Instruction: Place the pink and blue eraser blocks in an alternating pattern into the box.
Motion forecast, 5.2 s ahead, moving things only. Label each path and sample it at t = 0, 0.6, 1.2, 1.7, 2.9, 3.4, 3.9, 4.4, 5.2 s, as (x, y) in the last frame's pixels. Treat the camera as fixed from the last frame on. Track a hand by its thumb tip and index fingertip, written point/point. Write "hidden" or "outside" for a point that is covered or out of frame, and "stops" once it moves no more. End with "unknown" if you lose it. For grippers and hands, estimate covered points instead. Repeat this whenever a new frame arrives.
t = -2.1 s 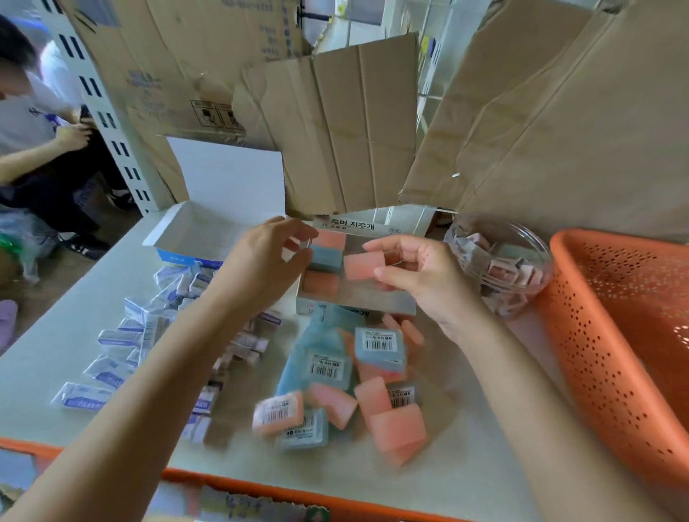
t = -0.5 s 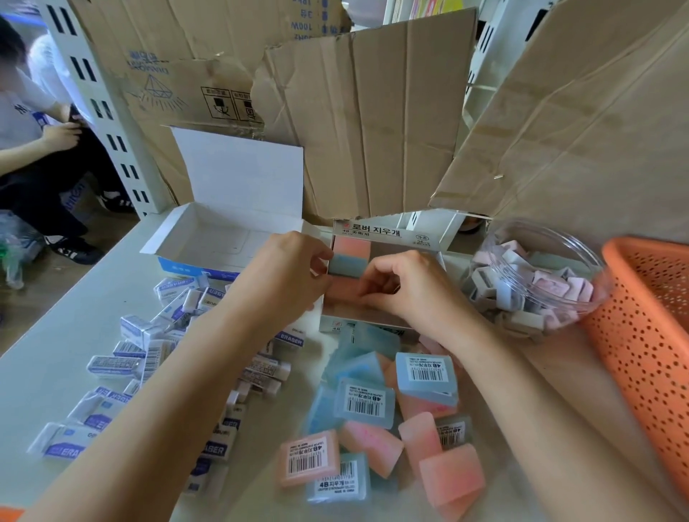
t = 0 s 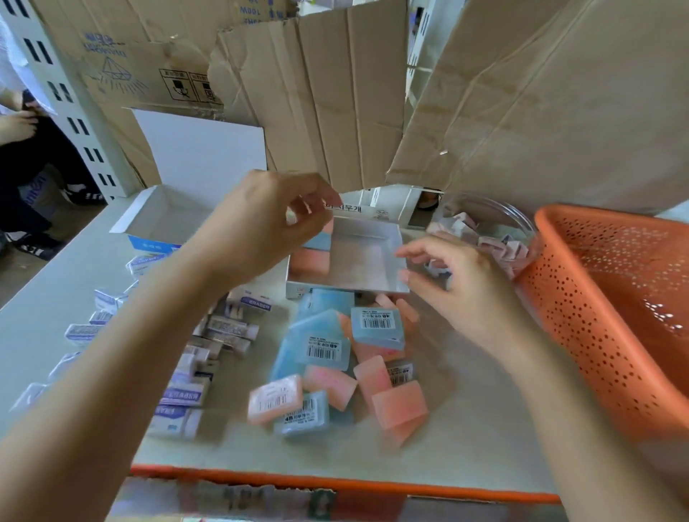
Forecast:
pink eraser block: (399, 405) (399, 405) (416, 394) (407, 340) (319, 255) (312, 255) stops
blue eraser block: (377, 324) (377, 324) (377, 324) (377, 324) (377, 324) (377, 324) (377, 324) (378, 322) (365, 273)
left hand: (323, 211)/(339, 208) (409, 457)/(402, 404) (403, 394)/(404, 379) (377, 329)/(369, 317) (294, 242)/(308, 228) (286, 245)/(303, 215) (303, 227)/(318, 224) (369, 335)/(391, 305) (366, 261)/(362, 258)
right hand: (398, 271)/(392, 256) (430, 329)/(413, 311) (446, 320)/(430, 317) (418, 351)/(388, 306) (324, 249)/(336, 243) (331, 265)/(327, 253) (374, 253)/(368, 248) (397, 273)/(384, 258) (376, 281)/(370, 240)

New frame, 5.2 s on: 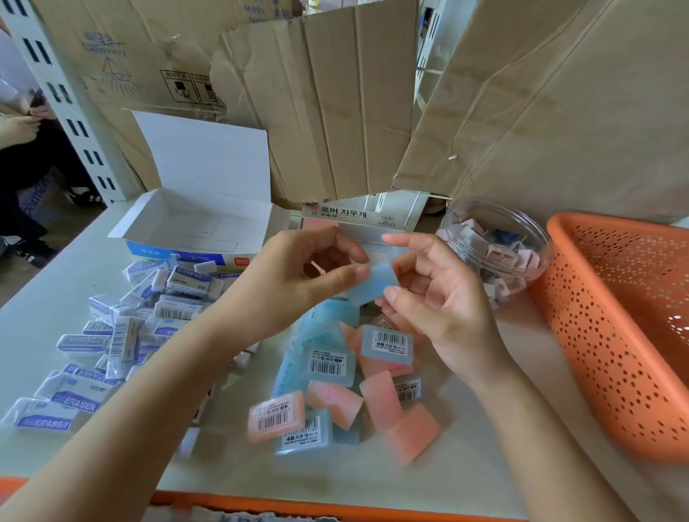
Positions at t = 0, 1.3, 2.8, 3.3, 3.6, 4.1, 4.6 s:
blue eraser block: (371, 282) (311, 284) hidden hidden hidden hidden hidden
blue eraser block: (328, 365) (328, 365) (333, 363) (351, 295) (364, 282) (366, 289) (348, 279)
left hand: (372, 269)/(368, 266) (290, 254)/(303, 234) (350, 382)/(360, 356) (370, 294)/(352, 277) (377, 285)/(354, 273) (353, 292)/(364, 276) (287, 249)/(299, 238)
right hand: (383, 290)/(377, 248) (311, 289)/(330, 275) (391, 290)/(379, 287) (355, 320)/(362, 276) (359, 299)/(378, 292) (373, 293)/(367, 280) (345, 290)/(350, 265)

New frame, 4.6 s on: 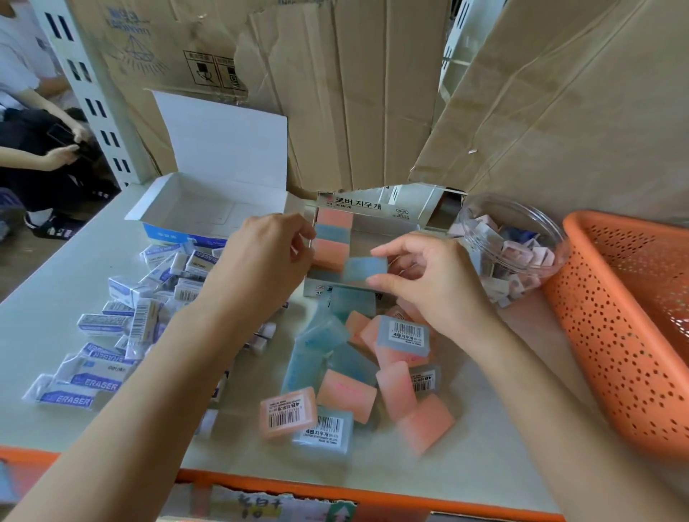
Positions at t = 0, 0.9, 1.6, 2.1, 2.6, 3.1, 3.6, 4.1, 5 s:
blue eraser block: (364, 270) (327, 273) (328, 273) (329, 273) (329, 273) (329, 273) (329, 273) hidden hidden
blue eraser block: (324, 430) (324, 430) (324, 430) (330, 424) (390, 304) (388, 237) (372, 237) (335, 270) (333, 270)
left hand: (304, 237)/(315, 228) (309, 247)/(318, 233) (381, 355)/(377, 346) (342, 456)/(348, 412) (378, 323)/(379, 285) (374, 259)/(366, 237) (377, 235)/(363, 221) (310, 238)/(318, 219) (390, 260)/(388, 266)
right hand: (361, 280)/(367, 256) (341, 280)/(336, 274) (412, 315)/(404, 300) (418, 348)/(405, 330) (397, 305)/(390, 284) (389, 250)/(397, 218) (380, 245)/(380, 226) (339, 266)/(343, 262) (400, 278)/(392, 267)

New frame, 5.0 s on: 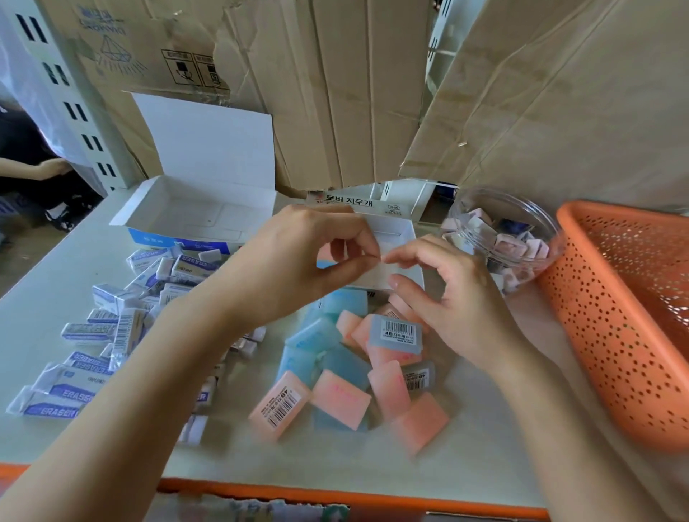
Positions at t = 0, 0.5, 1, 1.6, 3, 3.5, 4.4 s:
pink eraser block: (341, 398) (342, 400) (367, 349) (376, 238) (356, 249) stops
blue eraser block: (395, 335) (395, 335) (395, 335) (395, 335) (395, 335) (395, 335) (398, 310)
left hand: (378, 258)/(377, 265) (354, 415)/(370, 373) (368, 343)/(375, 338) (325, 226)/(324, 194) (333, 234)/(326, 202) (341, 216)/(345, 200) (377, 291)/(386, 294)
right hand: (391, 276)/(383, 265) (405, 323)/(395, 309) (399, 340)/(384, 315) (373, 239)/(376, 222) (359, 251)/(353, 235) (373, 237)/(367, 222) (420, 307)/(398, 287)

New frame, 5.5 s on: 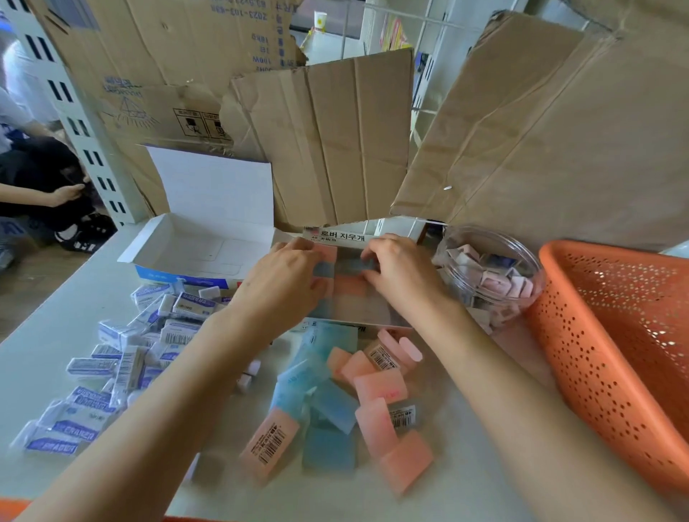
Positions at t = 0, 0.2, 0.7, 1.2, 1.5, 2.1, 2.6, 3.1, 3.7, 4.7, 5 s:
blue eraser block: (304, 373) (304, 373) (304, 373) (304, 373) (307, 367) (355, 312) (373, 273) (352, 262) stops
blue eraser block: (335, 406) (335, 406) (335, 406) (335, 406) (335, 406) (335, 406) (335, 406) (335, 406) (335, 406) (327, 390) (346, 338)
left hand: (327, 271)/(327, 246) (325, 268)/(328, 245) (326, 268)/(331, 246) (349, 328)/(347, 318) (320, 372)/(321, 346) (369, 291)/(352, 284) (342, 257)/(351, 249) (324, 272)/(332, 253) (323, 270)/(336, 251) (335, 399)/(341, 359) (347, 358)/(337, 322)
right hand: (366, 266)/(362, 252) (366, 267)/(364, 259) (371, 262)/(355, 260) (380, 310)/(371, 296) (379, 339)/(367, 322) (369, 318)/(367, 283) (378, 290)/(380, 262) (358, 266)/(363, 250) (351, 276)/(352, 268) (384, 344)/(372, 334) (364, 348)/(362, 318)

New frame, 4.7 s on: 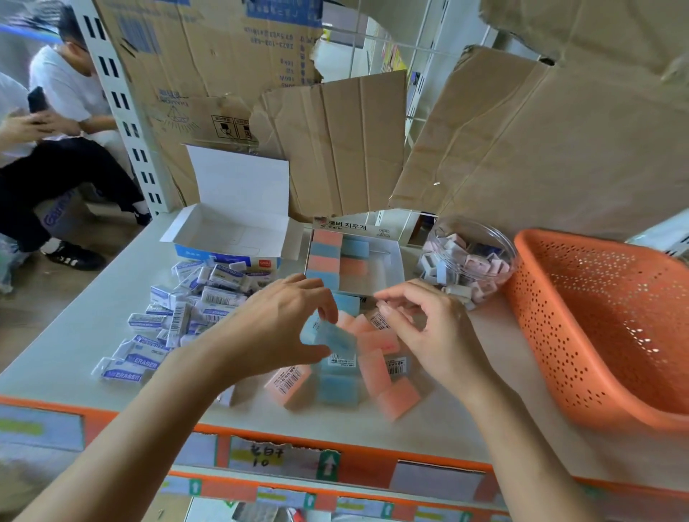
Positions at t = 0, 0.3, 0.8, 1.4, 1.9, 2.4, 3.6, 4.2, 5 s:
blue eraser block: (335, 340) (351, 296) (369, 302) (368, 247) (355, 244) stops
pink eraser block: (378, 342) (378, 342) (378, 342) (378, 342) (378, 342) (378, 342) (374, 302) (376, 264) (352, 260)
left hand: (341, 347)/(346, 317) (352, 313)/(344, 285) (370, 285)/(372, 285) (336, 247)/(340, 229) (338, 248)/(338, 241) (340, 252)/(345, 231) (376, 299)/(371, 286) (338, 270)/(342, 248) (338, 263)/(330, 271)
right hand: (381, 307)/(372, 298) (365, 306)/(364, 281) (379, 289)/(371, 262) (372, 250)/(373, 228) (360, 249)/(360, 241) (361, 244)/(357, 235) (399, 303)/(390, 279) (372, 273)/(373, 251) (356, 261)/(354, 258)

